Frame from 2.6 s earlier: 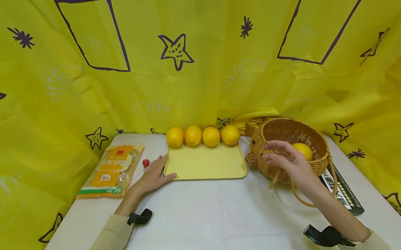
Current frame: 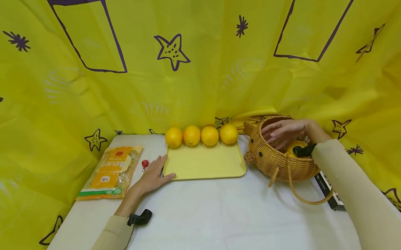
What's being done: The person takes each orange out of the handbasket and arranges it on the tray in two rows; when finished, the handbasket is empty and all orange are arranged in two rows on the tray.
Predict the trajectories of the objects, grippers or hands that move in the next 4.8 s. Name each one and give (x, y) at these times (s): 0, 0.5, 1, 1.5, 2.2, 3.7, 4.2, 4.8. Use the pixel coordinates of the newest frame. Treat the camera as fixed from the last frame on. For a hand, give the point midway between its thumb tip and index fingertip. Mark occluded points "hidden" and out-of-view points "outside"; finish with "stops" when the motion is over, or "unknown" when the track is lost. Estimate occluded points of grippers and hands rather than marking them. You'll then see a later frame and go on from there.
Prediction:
orange: hidden hidden hidden hidden hidden (270, 148) (274, 136) (274, 114)
right hand: (268, 135) (269, 140) (269, 142) (267, 145) (267, 149) (268, 143) (274, 130) (279, 108)

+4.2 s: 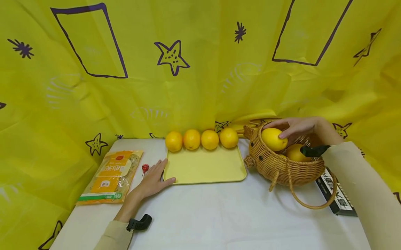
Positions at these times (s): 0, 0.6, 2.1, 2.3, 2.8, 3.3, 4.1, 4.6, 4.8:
orange: (274, 140) (273, 118) (227, 128) (222, 132) (211, 137) (203, 138) (181, 149) (177, 156) (176, 157)
right hand: (274, 133) (278, 111) (235, 121) (229, 125) (217, 131) (209, 132) (183, 143) (177, 151) (176, 152)

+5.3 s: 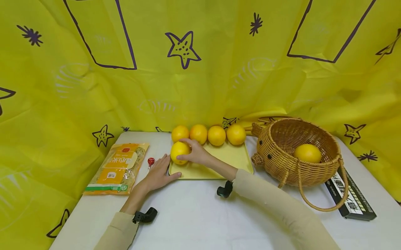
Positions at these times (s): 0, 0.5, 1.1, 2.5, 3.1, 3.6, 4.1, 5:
right hand: (180, 149) (179, 149) (179, 149) (194, 161) (252, 164) (302, 111) (303, 101) (286, 123)

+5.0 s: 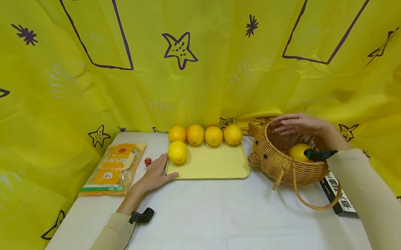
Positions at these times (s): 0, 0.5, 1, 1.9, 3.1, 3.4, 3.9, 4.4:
right hand: (282, 123) (278, 131) (279, 139) (278, 141) (274, 144) (273, 146) (271, 151) (271, 151)

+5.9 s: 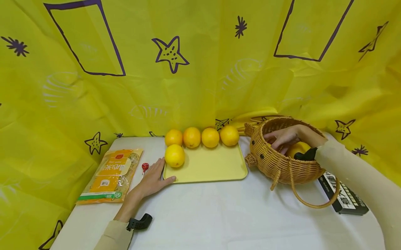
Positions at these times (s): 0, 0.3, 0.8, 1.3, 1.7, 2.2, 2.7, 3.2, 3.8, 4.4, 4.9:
orange: hidden (268, 144) (290, 128) (280, 122) (257, 130) (225, 145) (202, 150) (196, 155) (193, 154) stops
right hand: (267, 146) (269, 140) (294, 123) (288, 116) (265, 125) (230, 141) (205, 146) (197, 153) (196, 151) stops

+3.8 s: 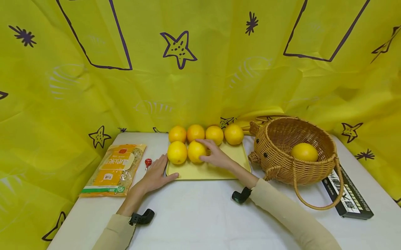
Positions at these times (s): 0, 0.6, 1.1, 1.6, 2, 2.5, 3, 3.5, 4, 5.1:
right hand: (200, 149) (199, 147) (200, 147) (201, 147) (203, 147) (206, 149) (204, 148) (204, 148) (204, 149) (210, 140)

